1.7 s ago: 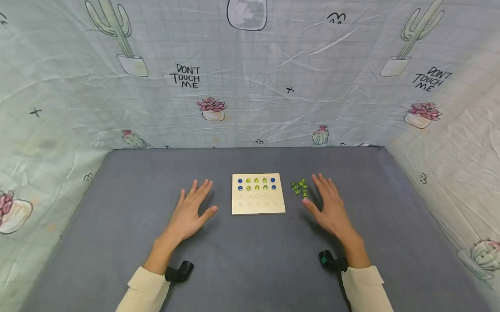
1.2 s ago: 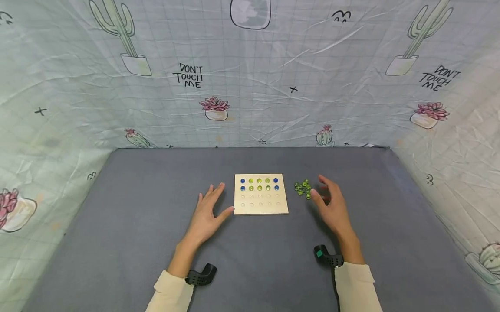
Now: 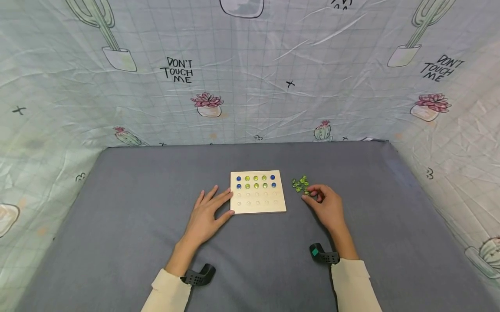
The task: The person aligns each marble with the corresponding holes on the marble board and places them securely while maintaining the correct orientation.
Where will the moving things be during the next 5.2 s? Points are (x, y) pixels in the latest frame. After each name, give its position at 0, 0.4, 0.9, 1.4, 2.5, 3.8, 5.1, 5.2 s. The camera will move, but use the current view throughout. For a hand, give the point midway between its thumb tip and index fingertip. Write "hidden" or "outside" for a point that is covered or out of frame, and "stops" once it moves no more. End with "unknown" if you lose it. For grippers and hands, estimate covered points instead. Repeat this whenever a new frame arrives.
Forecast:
green glass marble: (305, 193) (305, 194) (305, 194) (306, 193) (284, 184) (248, 189) (240, 195) (240, 195)
right hand: (304, 195) (305, 196) (305, 195) (305, 193) (282, 185) (246, 190) (237, 196) (237, 196)

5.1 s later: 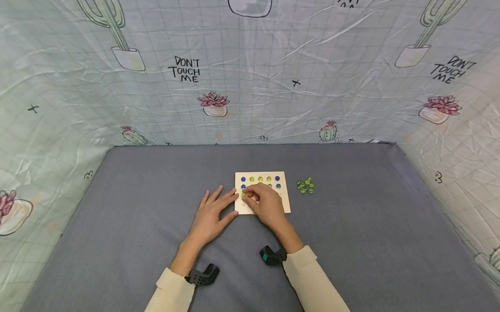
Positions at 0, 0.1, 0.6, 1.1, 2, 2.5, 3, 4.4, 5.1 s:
right hand: (241, 196) (241, 196) (242, 196) (243, 194) (281, 184) (301, 184) (312, 188) stops

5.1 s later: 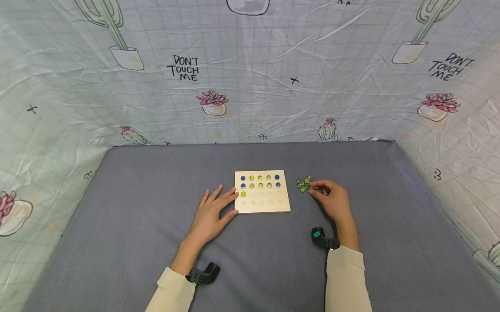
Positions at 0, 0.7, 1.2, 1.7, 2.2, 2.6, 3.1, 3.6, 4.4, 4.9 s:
green glass marble: (311, 188) (308, 185) (298, 184) (290, 184) (276, 186) (270, 187) (260, 189) (253, 194) stops
right hand: (309, 189) (307, 186) (297, 184) (288, 185) (274, 187) (267, 189) (257, 192) (250, 195) stops

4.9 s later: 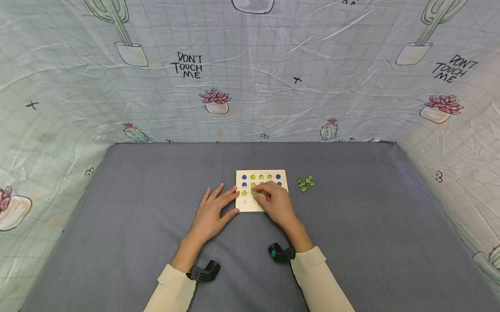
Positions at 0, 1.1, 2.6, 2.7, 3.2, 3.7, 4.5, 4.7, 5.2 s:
green glass marble: (304, 189) (304, 189) (304, 189) (304, 189) (303, 189) (303, 189) (303, 188) (298, 185) (290, 185)
right hand: (251, 194) (262, 187) (303, 188) (303, 189) (302, 190) (301, 191) (302, 189) (298, 187) (290, 186)

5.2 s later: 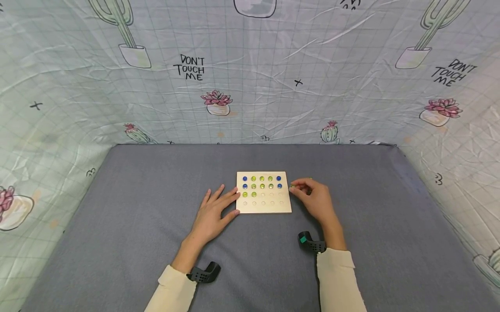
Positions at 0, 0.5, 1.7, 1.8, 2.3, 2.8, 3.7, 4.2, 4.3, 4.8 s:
green glass marble: (291, 186) (284, 187) (267, 191) (265, 191) (263, 193) stops
right hand: (290, 187) (283, 188) (264, 194) (263, 194) (261, 195) (260, 195) (260, 195) (268, 191) (272, 188) (301, 182)

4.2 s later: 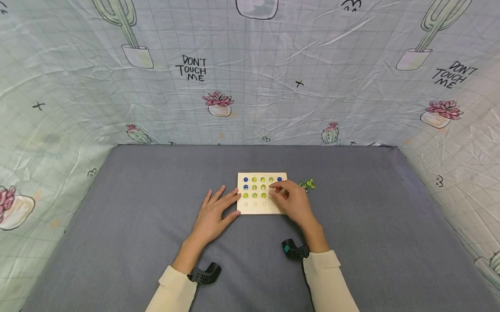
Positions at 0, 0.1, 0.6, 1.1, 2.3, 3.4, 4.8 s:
right hand: (268, 191) (273, 189) (302, 183) (308, 185) (305, 192) (305, 192) (306, 188)

